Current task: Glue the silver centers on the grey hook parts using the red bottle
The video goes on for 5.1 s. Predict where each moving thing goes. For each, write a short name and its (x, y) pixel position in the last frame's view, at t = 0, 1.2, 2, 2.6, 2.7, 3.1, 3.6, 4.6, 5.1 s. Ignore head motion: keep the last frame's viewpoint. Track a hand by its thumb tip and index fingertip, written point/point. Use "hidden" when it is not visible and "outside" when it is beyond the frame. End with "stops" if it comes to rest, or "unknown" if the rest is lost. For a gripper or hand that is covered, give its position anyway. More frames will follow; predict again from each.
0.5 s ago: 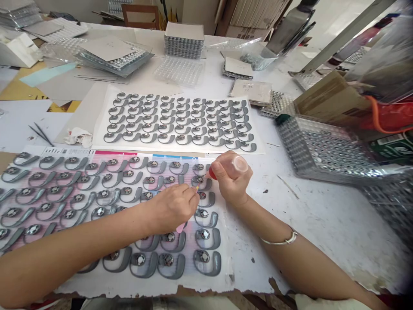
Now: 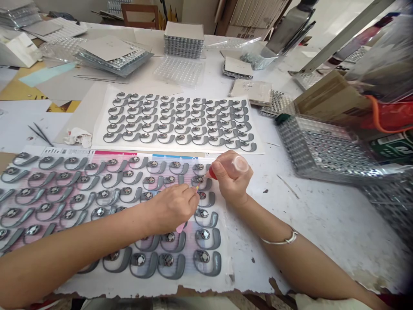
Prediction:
translucent glue bottle with red cap: (228, 168) (226, 170) (226, 173) (225, 173) (225, 173) (226, 173) (226, 172) (225, 176) (253, 139)
slim pink hand tool: (185, 215) (185, 208) (182, 196) (180, 191) (180, 190) (179, 188) (178, 187) (177, 183) (177, 178)
left hand: (192, 201)/(193, 201) (185, 199)/(195, 200) (192, 192)/(198, 193) (193, 189)/(200, 191) (192, 189)/(199, 190) (191, 187)/(198, 188) (190, 187)/(197, 187) (189, 185)/(196, 186) (187, 177)/(196, 177)
right hand: (213, 162)/(216, 171) (210, 165)/(214, 172) (209, 168)/(213, 176) (209, 168)/(213, 176) (209, 168)/(214, 176) (210, 167)/(213, 176) (210, 168)/(213, 178) (211, 167)/(214, 174) (250, 122)/(248, 144)

